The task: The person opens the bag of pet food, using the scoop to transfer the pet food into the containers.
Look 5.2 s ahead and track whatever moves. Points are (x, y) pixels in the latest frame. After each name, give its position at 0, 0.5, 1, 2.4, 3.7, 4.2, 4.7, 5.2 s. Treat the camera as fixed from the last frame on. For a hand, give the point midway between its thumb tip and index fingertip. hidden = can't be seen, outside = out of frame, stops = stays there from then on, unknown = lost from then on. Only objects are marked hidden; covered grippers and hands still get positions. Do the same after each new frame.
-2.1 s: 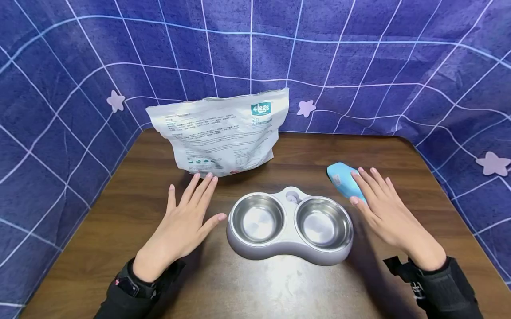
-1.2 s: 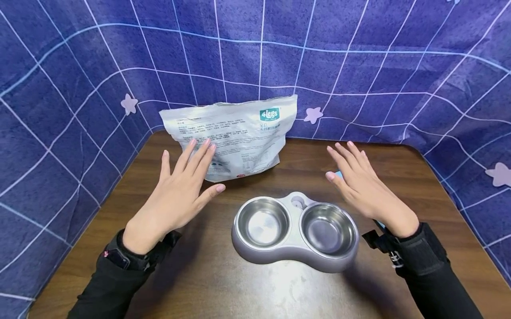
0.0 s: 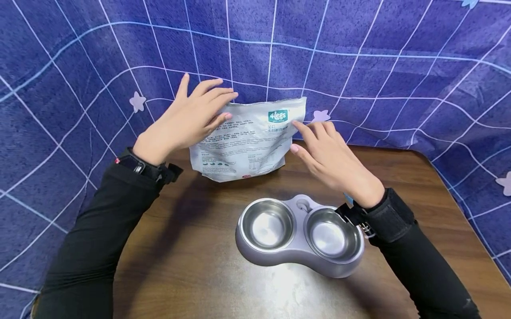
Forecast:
right hand: (288, 134) (265, 121) (251, 120) (237, 114) (240, 113) (242, 118) (233, 119) (242, 125)

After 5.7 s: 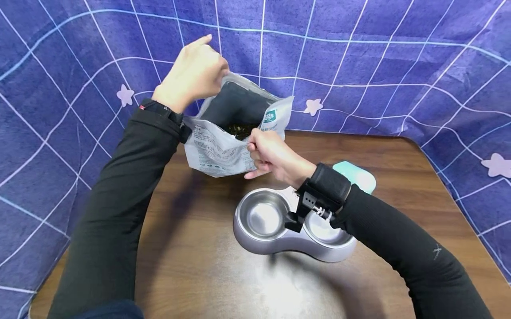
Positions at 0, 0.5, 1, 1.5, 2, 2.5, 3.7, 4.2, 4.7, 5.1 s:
white and teal pet food bag: (236, 129) (237, 126) (234, 126) (238, 127) (237, 131) (240, 139) (251, 146) stops
light blue plastic scoop: (361, 181) (361, 181) (361, 181) (361, 181) (361, 181) (361, 181) (361, 181) (361, 181) (370, 173) (383, 159)
left hand: (214, 72) (216, 65) (212, 79) (195, 110) (187, 131) (185, 144) (204, 156) stops
right hand: (248, 147) (257, 160) (248, 151) (296, 120) (283, 112) (291, 123) (371, 177) (370, 205) (372, 206) (387, 191)

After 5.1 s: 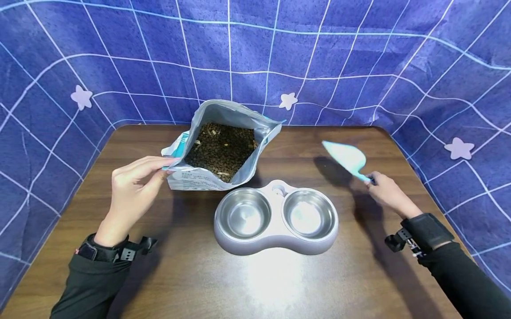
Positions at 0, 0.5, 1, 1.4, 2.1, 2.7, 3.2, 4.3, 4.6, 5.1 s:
light blue plastic scoop: (351, 161) (359, 141) (356, 129) (350, 119) (303, 119) (261, 134) (241, 136) (228, 152) stops
right hand: (362, 182) (370, 161) (376, 151) (379, 141) (338, 127) (295, 134) (262, 130) (233, 141) (232, 144) (229, 150)

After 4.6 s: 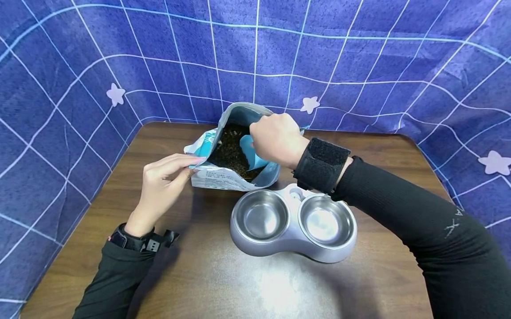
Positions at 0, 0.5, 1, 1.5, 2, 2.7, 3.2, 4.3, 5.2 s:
light blue plastic scoop: (254, 152) (252, 155) (250, 156) (241, 157) (238, 157) (236, 155) (237, 153) (250, 149) (261, 146)
right hand: (255, 144) (251, 151) (251, 151) (246, 153) (249, 153) (250, 151) (255, 148) (280, 146) (291, 147)

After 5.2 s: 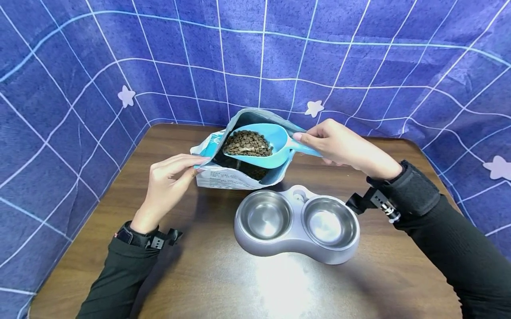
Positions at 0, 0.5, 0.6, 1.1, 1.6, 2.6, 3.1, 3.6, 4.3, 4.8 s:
light blue plastic scoop: (267, 146) (270, 143) (272, 143) (286, 138) (320, 134) (364, 178) (366, 192) (363, 203) (362, 211) (363, 211)
right hand: (295, 148) (301, 145) (303, 145) (322, 140) (359, 137) (407, 179) (402, 195) (393, 202) (388, 207) (389, 207)

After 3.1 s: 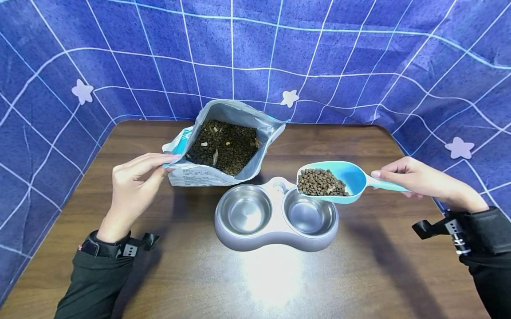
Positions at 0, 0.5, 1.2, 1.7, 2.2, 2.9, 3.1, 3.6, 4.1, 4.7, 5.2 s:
light blue plastic scoop: (342, 182) (340, 193) (339, 200) (340, 200) (344, 199) (349, 198) (351, 198) (354, 199) (352, 193) (348, 191) (348, 189)
right hand: (375, 183) (367, 191) (362, 196) (363, 195) (366, 194) (370, 192) (370, 192) (371, 193) (368, 188) stops

